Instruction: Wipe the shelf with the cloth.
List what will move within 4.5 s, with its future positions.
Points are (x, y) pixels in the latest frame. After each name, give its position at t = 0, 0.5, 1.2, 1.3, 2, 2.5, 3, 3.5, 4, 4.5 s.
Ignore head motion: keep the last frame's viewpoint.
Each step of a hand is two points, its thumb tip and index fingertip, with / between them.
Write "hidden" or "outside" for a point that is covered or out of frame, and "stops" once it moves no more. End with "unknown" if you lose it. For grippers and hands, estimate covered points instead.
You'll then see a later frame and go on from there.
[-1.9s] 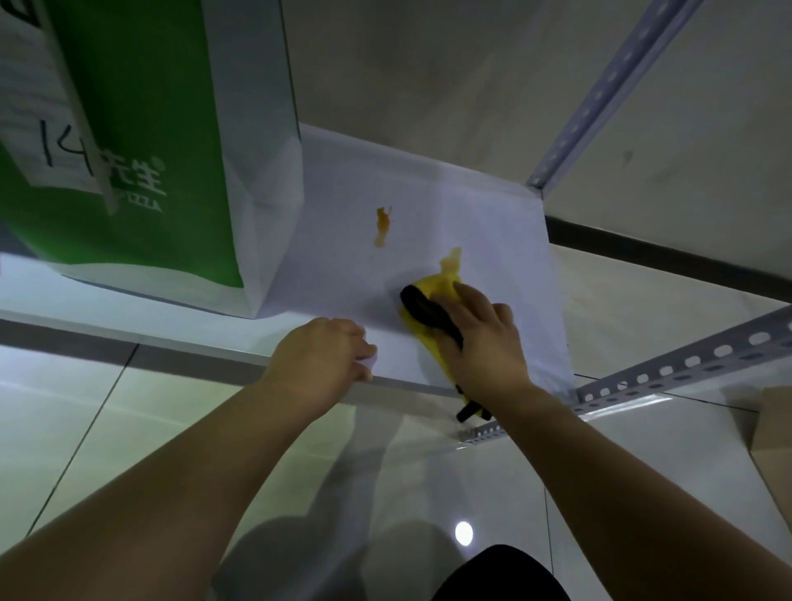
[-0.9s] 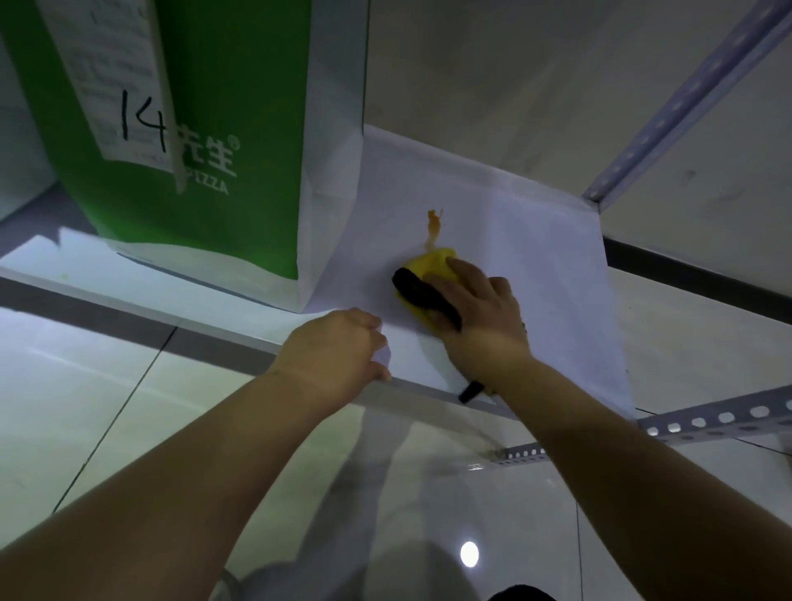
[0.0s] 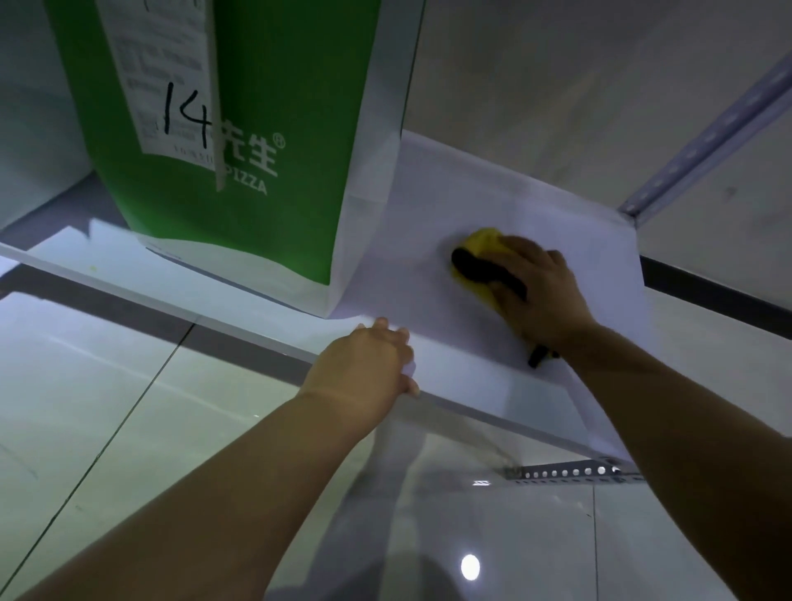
yellow cloth with black trim: (493, 280) (501, 316) (520, 374) (560, 388) (560, 388) (560, 388) (560, 388) (526, 368) (385, 400) (199, 301)
green pizza bag with receipt marked 14: (235, 118) (235, 118) (235, 118) (235, 118) (270, 105) (397, 120) (444, 134) (425, 145) stops
left hand: (420, 371)/(409, 340) (413, 371)/(412, 353) (399, 395)/(393, 358) (367, 403)/(355, 372) (135, 210)/(79, 156) (244, 222)/(249, 194) (312, 248)/(288, 199) (310, 327)/(297, 281) (217, 369)/(209, 344) (72, 270)/(80, 238)
right hand: (494, 280)/(486, 250) (500, 317)/(496, 283) (513, 347)/(517, 314) (476, 343)/(475, 312) (331, 254)/(357, 228) (452, 248)/(463, 231) (478, 275)/(522, 247) (507, 379)/(527, 337) (392, 381)/(390, 341) (190, 287)/(189, 244)

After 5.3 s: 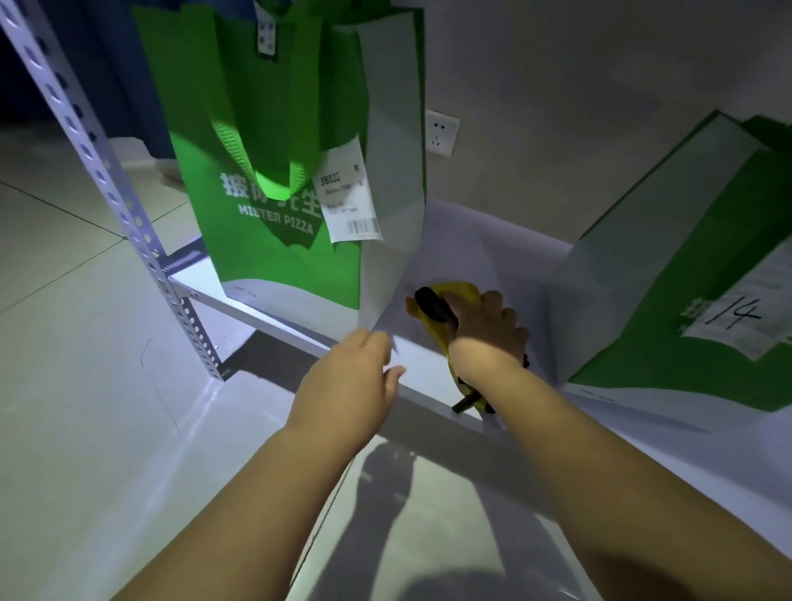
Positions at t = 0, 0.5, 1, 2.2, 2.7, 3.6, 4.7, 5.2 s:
yellow cloth with black trim: (450, 332) (453, 338) (458, 339) (477, 329) (451, 308) (423, 338) (351, 340) (258, 277)
green Mister Pizza bag with small barcode label: (303, 174) (302, 168) (339, 150) (389, 124) (371, 126) stops
left hand: (400, 356)/(382, 357) (352, 292)/(327, 297) (369, 271)/(369, 280) (405, 218)/(384, 217) (355, 306)/(355, 305) (339, 317)/(345, 315) (277, 318)/(280, 320) (150, 226)/(75, 155)
right hand: (448, 321)/(447, 298) (453, 323)/(454, 301) (457, 322)/(457, 300) (477, 316)/(475, 289) (448, 289)/(447, 268) (413, 312)/(405, 298) (347, 331)/(335, 301) (264, 267)/(259, 253)

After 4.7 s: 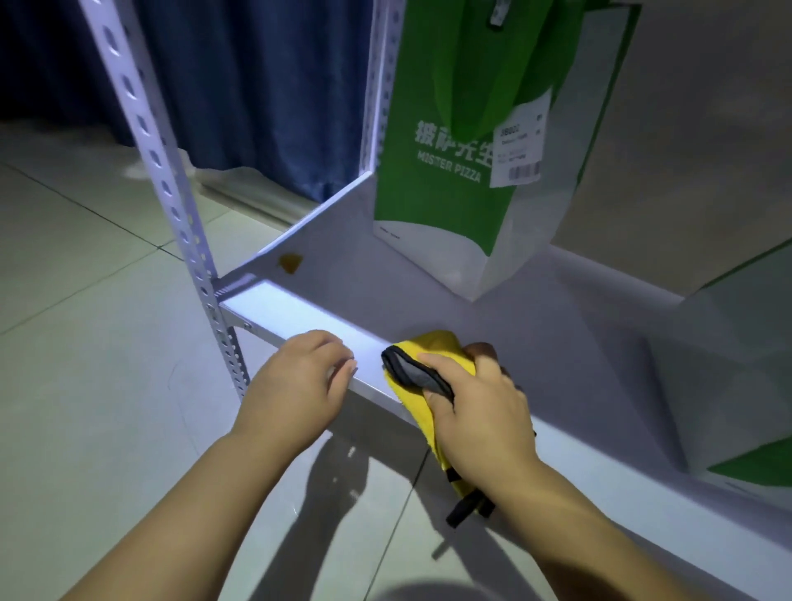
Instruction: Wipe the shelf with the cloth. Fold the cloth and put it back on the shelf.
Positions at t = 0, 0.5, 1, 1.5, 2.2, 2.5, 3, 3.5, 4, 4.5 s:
yellow cloth with black trim: (431, 394) (322, 309) (317, 246) (292, 270) (300, 275) (318, 329) (449, 425) hidden hidden hidden
left hand: (347, 363)/(348, 364) (215, 248)/(143, 162) (201, 232)/(149, 129) (199, 226)/(137, 127) (196, 236)/(166, 146) (221, 283)/(177, 204) (366, 365)/(376, 325) unknown
right hand: (429, 384)/(415, 345) (330, 299)/(325, 281) (318, 230)/(315, 213) (277, 249)/(268, 236) (288, 253)/(289, 243) (319, 322)/(295, 296) (450, 382)/(437, 358) unknown

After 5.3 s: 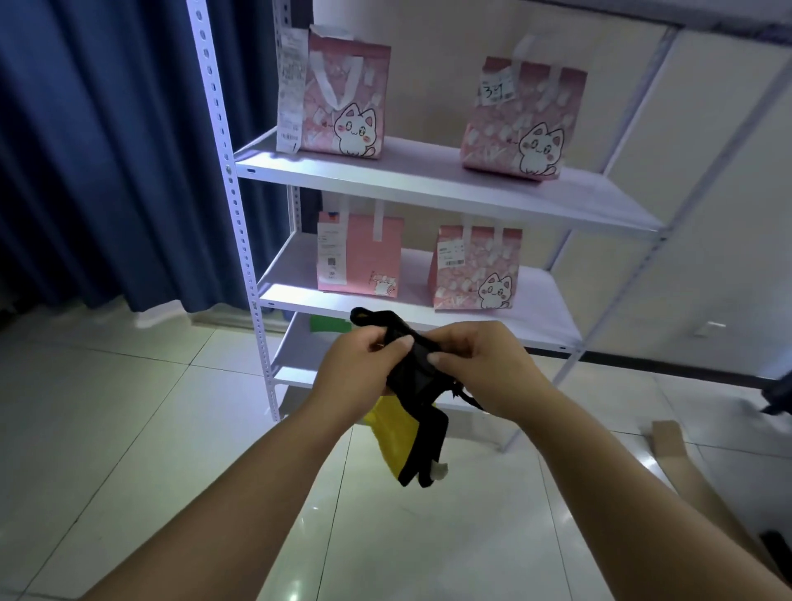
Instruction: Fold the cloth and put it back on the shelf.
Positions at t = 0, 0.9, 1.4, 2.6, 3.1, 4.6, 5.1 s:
yellow cloth with black trim: (406, 403) (535, 379) (574, 333) (595, 303) (588, 325) (634, 252) (639, 173)
left hand: (408, 339)/(414, 342) (495, 351)/(499, 352) (500, 278)/(495, 292) (515, 245)/(497, 253) (555, 279)/(555, 284) (589, 213)/(607, 208) (636, 126)/(634, 119)
right hand: (432, 358)/(407, 344) (568, 341)/(551, 322) (688, 289)/(669, 285) (687, 277)/(685, 284) (607, 285)/(612, 282) (661, 207)/(649, 189) (683, 146)/(682, 136)

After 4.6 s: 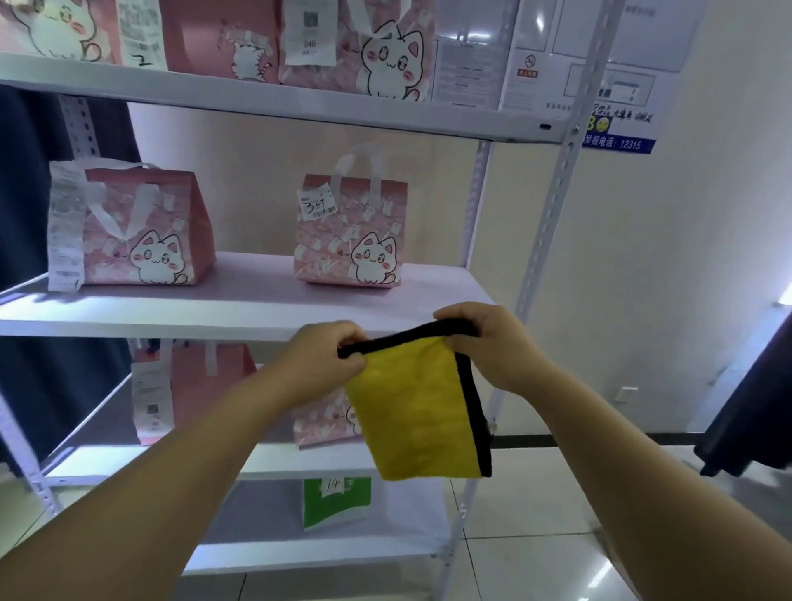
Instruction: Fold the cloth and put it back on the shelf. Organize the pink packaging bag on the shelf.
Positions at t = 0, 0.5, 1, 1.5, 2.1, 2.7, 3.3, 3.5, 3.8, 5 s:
yellow cloth with black trim: (421, 403) (433, 293) (455, 266) (446, 300) (444, 312) (451, 312) (445, 300) (445, 300) (445, 300) hidden
left hand: (362, 356)/(376, 351) (408, 246)/(412, 237) (432, 267)/(429, 260) (431, 280)/(426, 276) (425, 290)/(422, 287) (435, 301)/(437, 306) (398, 297)/(398, 298) (365, 314)/(366, 317) (317, 328)/(317, 329) outside
right hand: (447, 338)/(431, 317) (479, 257)/(472, 247) (489, 266)/(484, 265) (480, 284)/(475, 275) (475, 300)/(474, 284) (459, 319)/(458, 309) (441, 299)/(436, 298) (423, 317)/(419, 317) (398, 320)/(394, 322) outside

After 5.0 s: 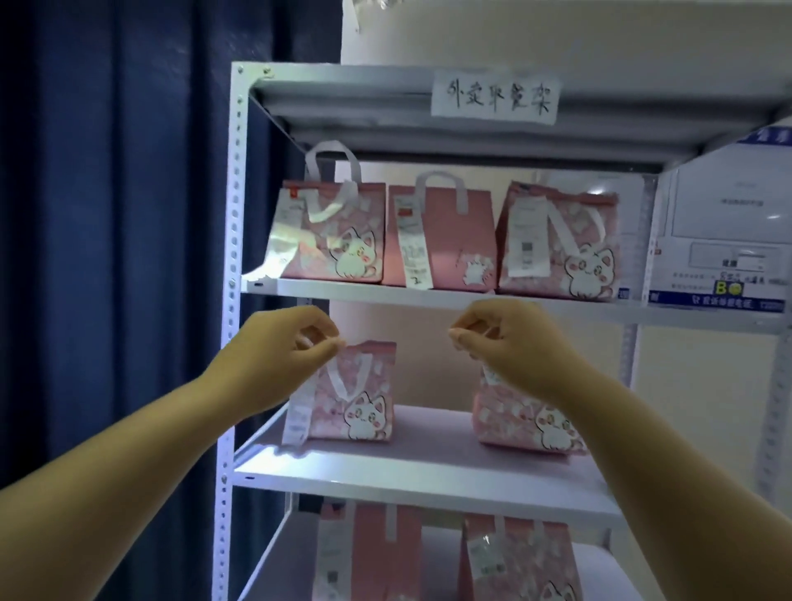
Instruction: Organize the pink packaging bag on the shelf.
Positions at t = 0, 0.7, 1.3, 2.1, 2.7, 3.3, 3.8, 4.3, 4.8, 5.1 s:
pink cat-print bag with receipt 046: (559, 243) (559, 243) (559, 243) (559, 243) (559, 243) (554, 243) (551, 241) (586, 218) (589, 235) (517, 307)
left hand: (346, 339)/(343, 339) (266, 291)/(263, 290) (244, 284)/(246, 274) (256, 273)/(263, 275) (388, 264)/(384, 268) (518, 267)/(512, 255) (517, 268)/(514, 246) (537, 261)/(539, 232) (518, 277)/(519, 237) (457, 345)/(452, 299)
right hand: (448, 331)/(451, 338) (368, 280)/(371, 284) (296, 283)/(297, 275) (292, 278)/(283, 266) (434, 262)/(431, 262) (586, 269)/(609, 247) (592, 274)/(610, 264) (640, 253)/(669, 234) (651, 286)/(690, 255) (582, 355)/(611, 327)

